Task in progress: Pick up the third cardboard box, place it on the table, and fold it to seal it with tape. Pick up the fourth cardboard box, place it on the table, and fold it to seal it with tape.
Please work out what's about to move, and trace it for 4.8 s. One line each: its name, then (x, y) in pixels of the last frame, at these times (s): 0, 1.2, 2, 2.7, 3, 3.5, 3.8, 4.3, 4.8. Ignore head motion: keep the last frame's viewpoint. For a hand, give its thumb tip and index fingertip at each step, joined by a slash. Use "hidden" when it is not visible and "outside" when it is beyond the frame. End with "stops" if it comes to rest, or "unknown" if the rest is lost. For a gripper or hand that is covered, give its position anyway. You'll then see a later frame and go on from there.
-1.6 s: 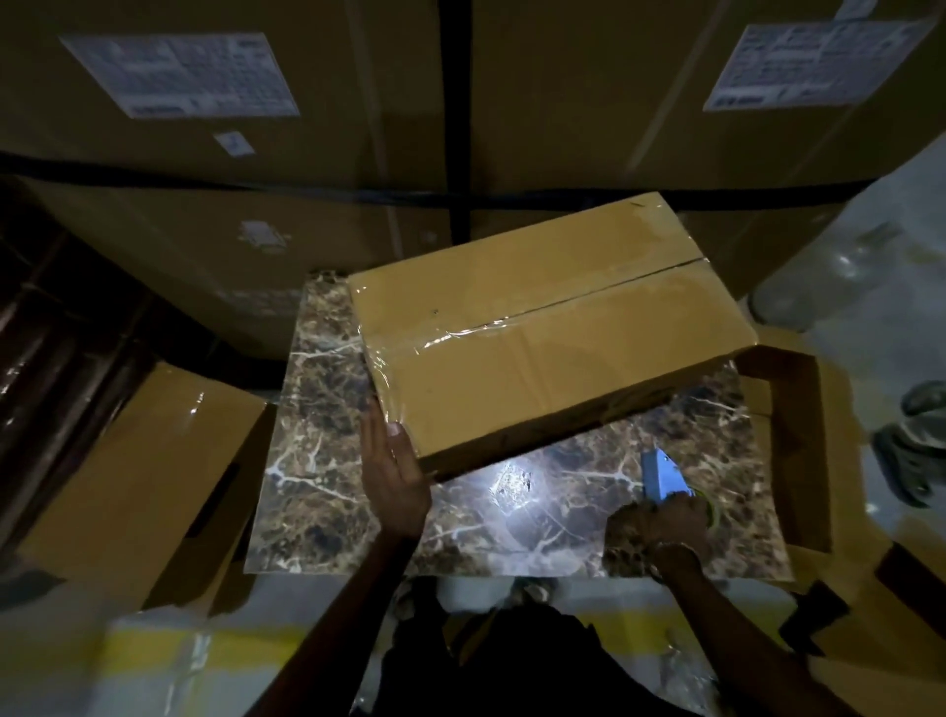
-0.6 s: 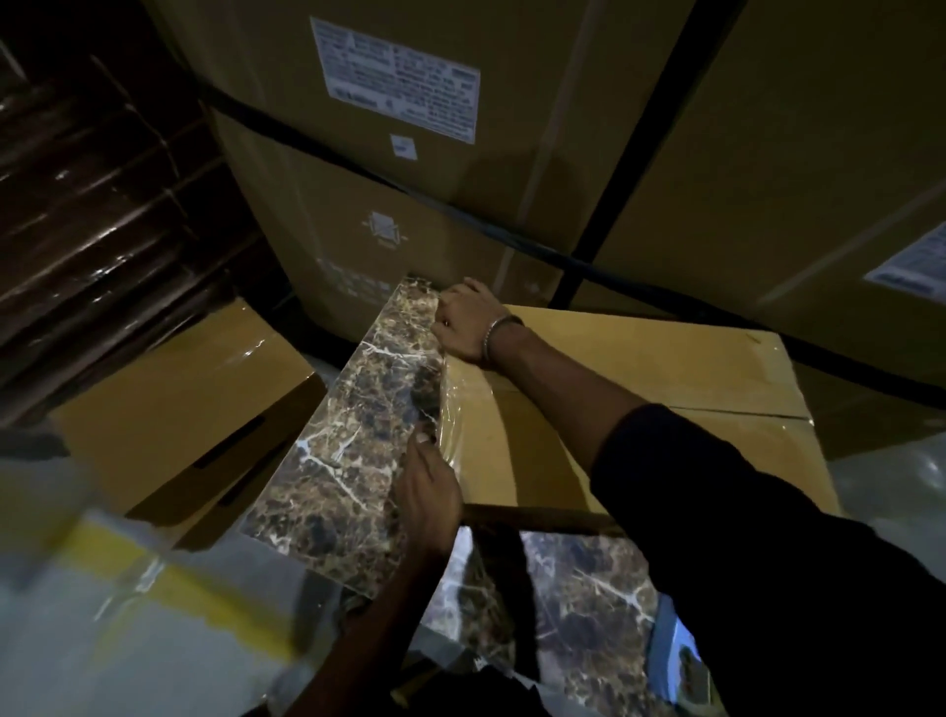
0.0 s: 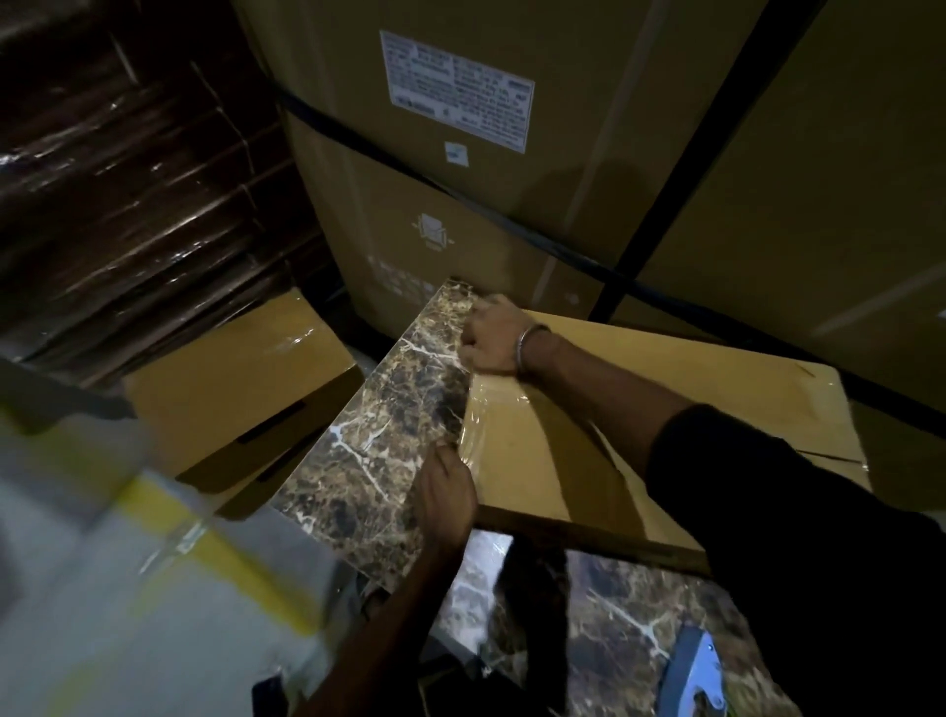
taped cardboard box with black lettering: (650, 436) (593, 428) (597, 430) (410, 406) (296, 385) (254, 364) (257, 369) (242, 366) (230, 355)
left hand: (444, 453)/(441, 448) (582, 425)/(549, 382) (544, 423)/(468, 399) (184, 411)/(144, 423) outside (22, 373)/outside unknown
right hand: (462, 342)/(487, 346) (823, 365)/(837, 362) (890, 492)/(856, 500) (546, 395)/(542, 423) (318, 320)/(350, 342) (237, 264)/(263, 275) (270, 296)/(289, 303) (241, 304)/(264, 296) (315, 435)/(329, 429)

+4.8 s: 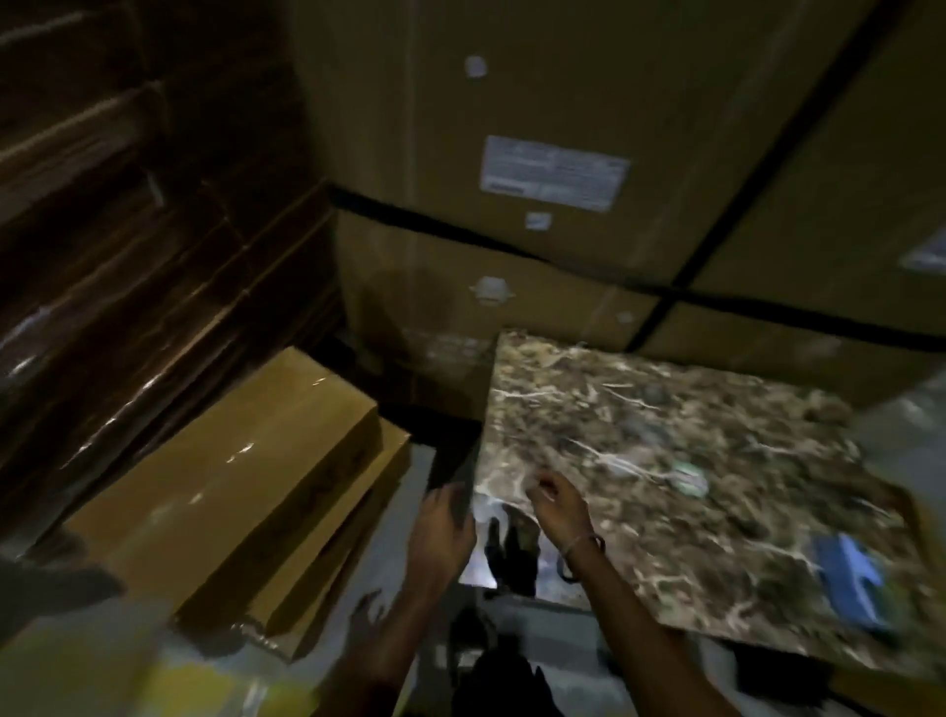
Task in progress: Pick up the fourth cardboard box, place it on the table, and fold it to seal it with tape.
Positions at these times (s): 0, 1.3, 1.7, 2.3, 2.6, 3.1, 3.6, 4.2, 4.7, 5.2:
brown cardboard box with flaps: outside outside (893, 566) (938, 582) outside outside (719, 411) (714, 456) (741, 450) (701, 444)
left hand: (463, 510)/(456, 492) outside (864, 562)/(815, 524) (874, 550)/(854, 539) outside outside/(900, 491) (738, 497)/(685, 491) (592, 443)/(526, 499) (548, 408)/(550, 429) (546, 377)/(537, 370)
right hand: (522, 490)/(524, 481) outside unknown

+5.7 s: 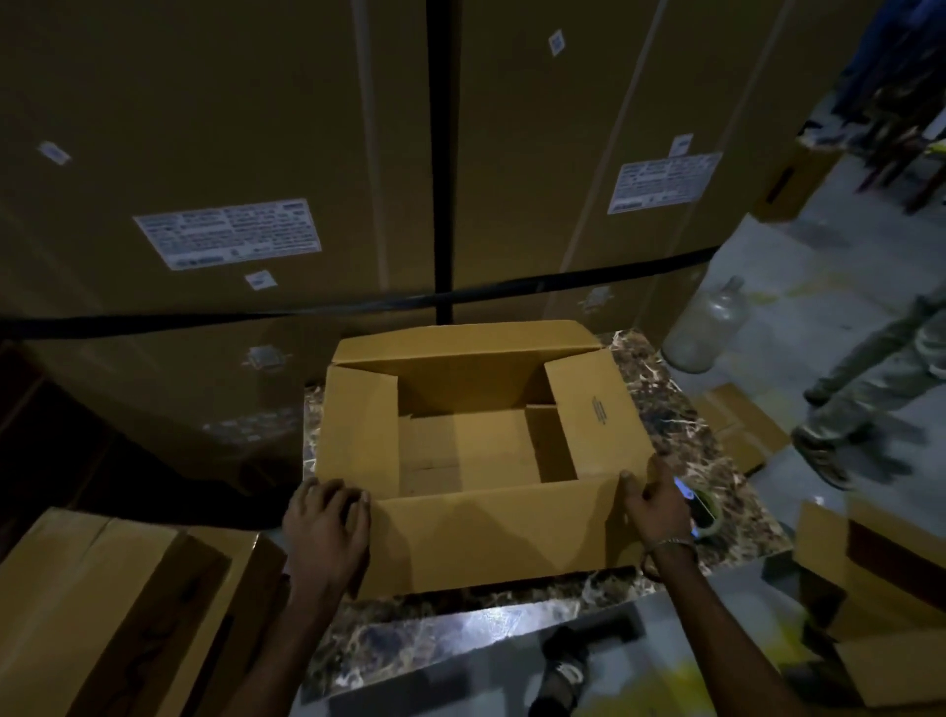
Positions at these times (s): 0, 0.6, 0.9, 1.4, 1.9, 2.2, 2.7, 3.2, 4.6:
brown cardboard box with flaps: (480, 451) (483, 443) (490, 435) (497, 428) (506, 422) (510, 453) (502, 463) (516, 454) (499, 450)
blue tape dispenser: (695, 506) (695, 506) (695, 506) (695, 506) (695, 506) (695, 506) (695, 506) (695, 506) (693, 434)
left hand: (360, 501)/(353, 501) (318, 537)/(319, 499) (351, 483)/(300, 467) (358, 480)/(324, 473) (361, 482)/(324, 480) (362, 490)/(326, 488) (418, 511)/(397, 467) (556, 461)/(519, 439) (630, 402)/(650, 420)
right hand: (624, 477)/(658, 467) (695, 447)/(692, 462) (677, 425)/(669, 433) (603, 357)/(614, 372) (646, 315)/(629, 327) (636, 362)/(629, 371) (590, 421)/(627, 398) (635, 416)/(643, 396) (715, 434)/(696, 428)

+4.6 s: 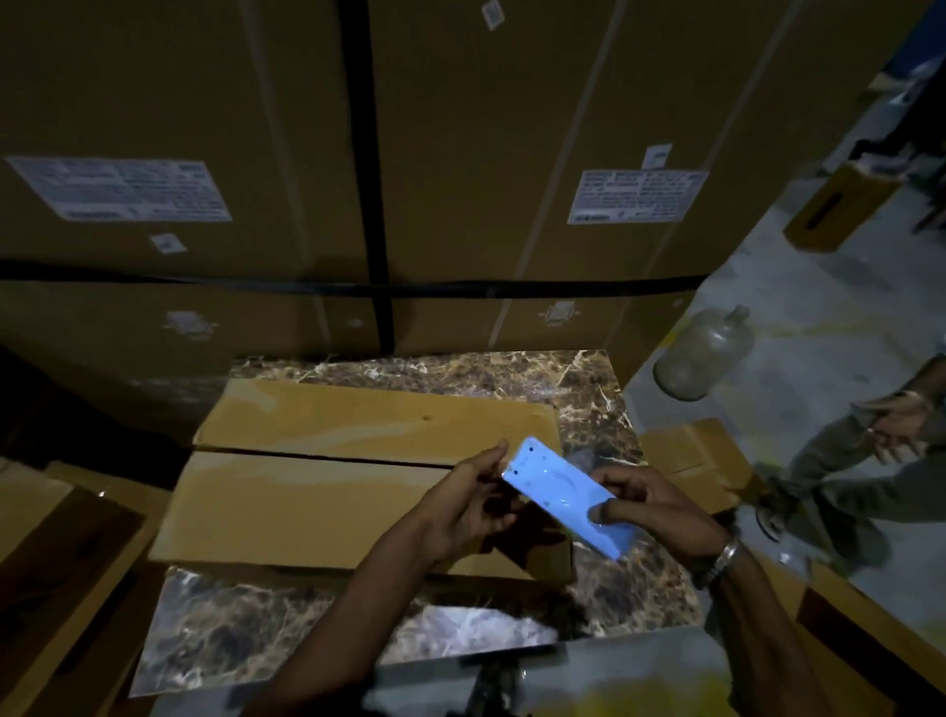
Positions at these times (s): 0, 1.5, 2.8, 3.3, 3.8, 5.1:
brown cardboard box with flaps: (362, 473) (362, 473) (351, 481) (352, 474) (348, 472) (387, 480)
blue tape dispenser: (571, 500) (282, 439) (284, 450) (294, 450) (328, 457) (398, 464)
left hand: (513, 449)/(530, 474) (178, 450)/(183, 449) (197, 438)/(220, 440) (198, 434)/(222, 457) (211, 441)/(200, 426) (335, 468)/(307, 439)
right hand: (589, 506)/(576, 494) (226, 423)/(273, 434) (231, 434)/(270, 442) (246, 438)/(276, 446) (284, 439)/(323, 452) (380, 450)/(423, 451)

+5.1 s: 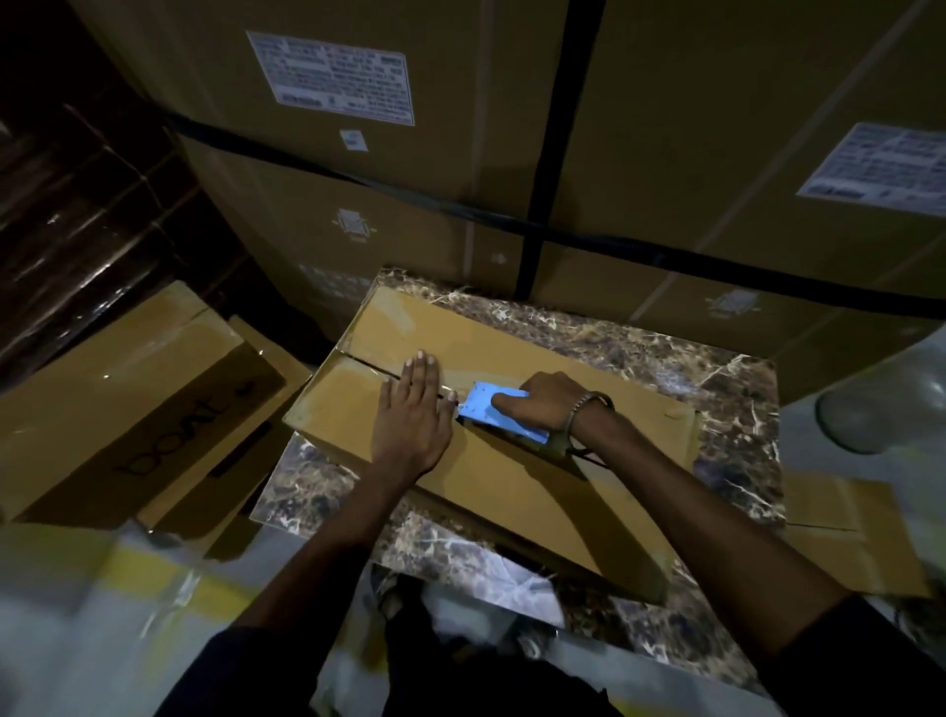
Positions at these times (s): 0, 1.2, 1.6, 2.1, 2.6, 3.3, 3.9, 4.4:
brown cardboard box with flaps: (495, 429) (510, 436) (507, 435) (522, 430) stops
blue tape dispenser: (506, 414) (731, 504) (723, 513) (717, 511) (722, 516) (729, 527) (730, 540) (724, 538)
left hand: (446, 398)/(428, 362) (442, 396)/(424, 363) (441, 397)/(422, 364) (692, 541)/(659, 460) (688, 548)/(669, 470) (693, 557)/(670, 469) (696, 548)/(670, 469) (686, 550)/(670, 469)
right hand: (494, 395)/(537, 412) (736, 488)/(773, 515) (732, 504)/(780, 538) (734, 492)/(752, 526) (736, 498)/(782, 539) (740, 508)/(789, 551) (729, 509)/(750, 533) (738, 527)/(758, 577)

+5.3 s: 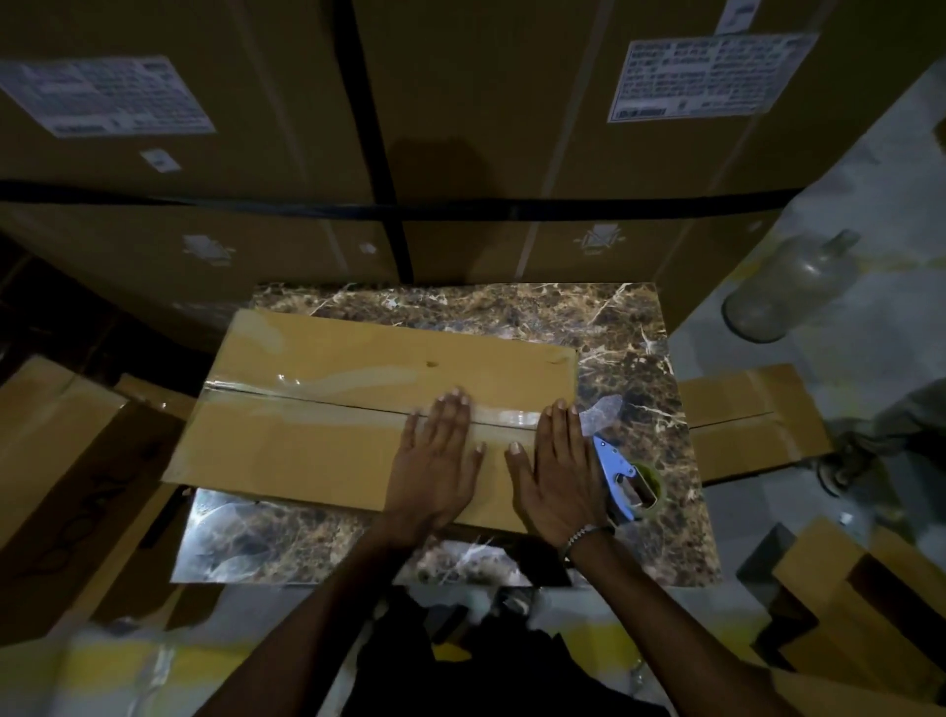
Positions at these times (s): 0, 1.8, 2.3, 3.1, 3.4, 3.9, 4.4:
blue tape dispenser: (624, 480) (624, 480) (614, 476) (613, 455) (612, 469) (586, 463) (563, 430)
left hand: (471, 445)/(456, 399) (268, 377)/(240, 339) (541, 458)/(535, 414) (587, 375)/(592, 410) (585, 375)/(588, 417) (559, 404)/(573, 409) (548, 375)/(555, 375)
right hand: (518, 447)/(553, 407) (580, 402)/(559, 422) (595, 505)/(621, 498) (636, 458)/(644, 478) (638, 449)/(635, 489) (598, 435)/(600, 472) (572, 404)/(585, 462)

